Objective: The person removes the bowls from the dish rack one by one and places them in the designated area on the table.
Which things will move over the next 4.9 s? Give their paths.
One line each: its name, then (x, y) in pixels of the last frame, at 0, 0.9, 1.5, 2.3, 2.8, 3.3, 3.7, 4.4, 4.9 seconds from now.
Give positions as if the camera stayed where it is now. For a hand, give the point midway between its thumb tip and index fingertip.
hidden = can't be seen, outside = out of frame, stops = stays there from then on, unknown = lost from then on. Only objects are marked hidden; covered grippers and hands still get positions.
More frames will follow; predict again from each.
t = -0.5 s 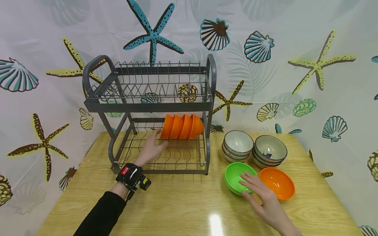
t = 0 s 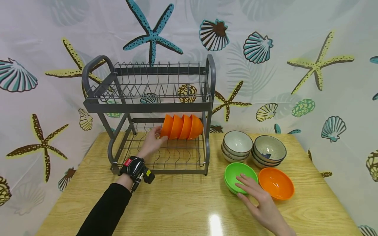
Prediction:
orange plastic bowl: (167, 127) (166, 127) (162, 128) (159, 131) (163, 134) (174, 141) (189, 151) (206, 168) (207, 169)
left hand: (166, 130) (164, 130) (160, 131) (156, 135) (159, 142) (171, 152) (184, 163) (196, 178) (199, 180)
right hand: (236, 187) (235, 188) (236, 189) (236, 187) (236, 184) (233, 179) (226, 174) (212, 177) (211, 179)

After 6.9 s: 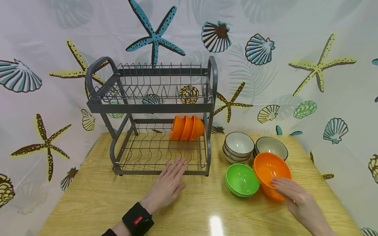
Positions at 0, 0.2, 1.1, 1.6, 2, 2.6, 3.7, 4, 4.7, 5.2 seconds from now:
orange plastic bowl: (272, 170) (278, 173) (281, 183) stops
right hand: (274, 184) (278, 186) (278, 195) (277, 196) (275, 195) (270, 190) (261, 186) stops

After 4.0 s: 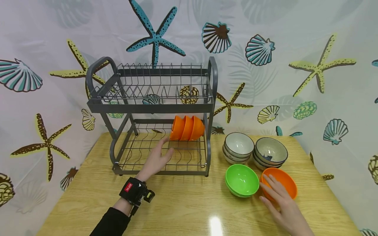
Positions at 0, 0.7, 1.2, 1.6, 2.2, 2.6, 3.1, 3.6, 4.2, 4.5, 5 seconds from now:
orange plastic bowl: (177, 128) (177, 128) (178, 128) (179, 128) (178, 128) (178, 128) (175, 128) (175, 127) (178, 130) (183, 135) (192, 148)
left hand: (173, 142) (175, 133) (176, 129) (178, 130) (176, 132) (175, 132) (172, 132) (171, 133) (174, 140) (177, 147) (186, 160)
right hand: (257, 187) (256, 187) (259, 186) (259, 186) (260, 187) (260, 187) (259, 186) (259, 186) (259, 183) (256, 181) (241, 172)

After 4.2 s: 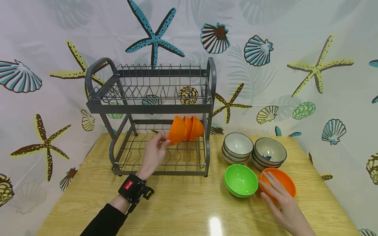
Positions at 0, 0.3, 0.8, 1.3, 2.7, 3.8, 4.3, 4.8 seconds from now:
orange plastic bowl: (177, 130) (182, 135) (191, 149) (201, 159) (222, 162) (264, 168) (276, 173) (281, 180)
left hand: (173, 140) (176, 148) (185, 160) (192, 170) (198, 169) (180, 165) stops
right hand: (257, 183) (254, 181) (240, 172) (221, 166) (224, 176) (262, 183) (272, 186) (276, 192)

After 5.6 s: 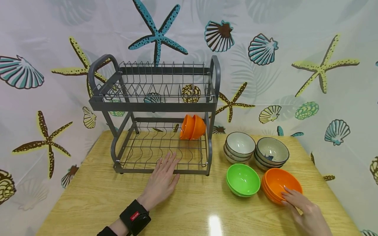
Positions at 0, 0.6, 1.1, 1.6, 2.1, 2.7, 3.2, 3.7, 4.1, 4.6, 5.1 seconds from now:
right hand: (278, 195) (275, 193) (271, 188) (258, 185) (250, 183) (240, 183) stops

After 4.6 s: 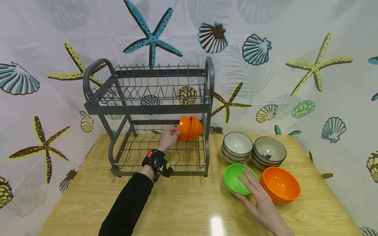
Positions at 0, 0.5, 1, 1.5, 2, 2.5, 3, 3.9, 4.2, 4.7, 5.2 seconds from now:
orange plastic bowl: (184, 128) (182, 127) (180, 127) (180, 131) (186, 139) (196, 150) (205, 162) (222, 162) (233, 163) (251, 167) (268, 169)
left hand: (182, 130) (178, 129) (176, 130) (176, 136) (180, 146) (189, 160) (199, 172) (202, 170) (195, 169) (192, 172) (190, 173)
right hand: (236, 182) (237, 183) (239, 182) (240, 180) (234, 171) (226, 162) (213, 164) (229, 174) (238, 175) (253, 180) (269, 184)

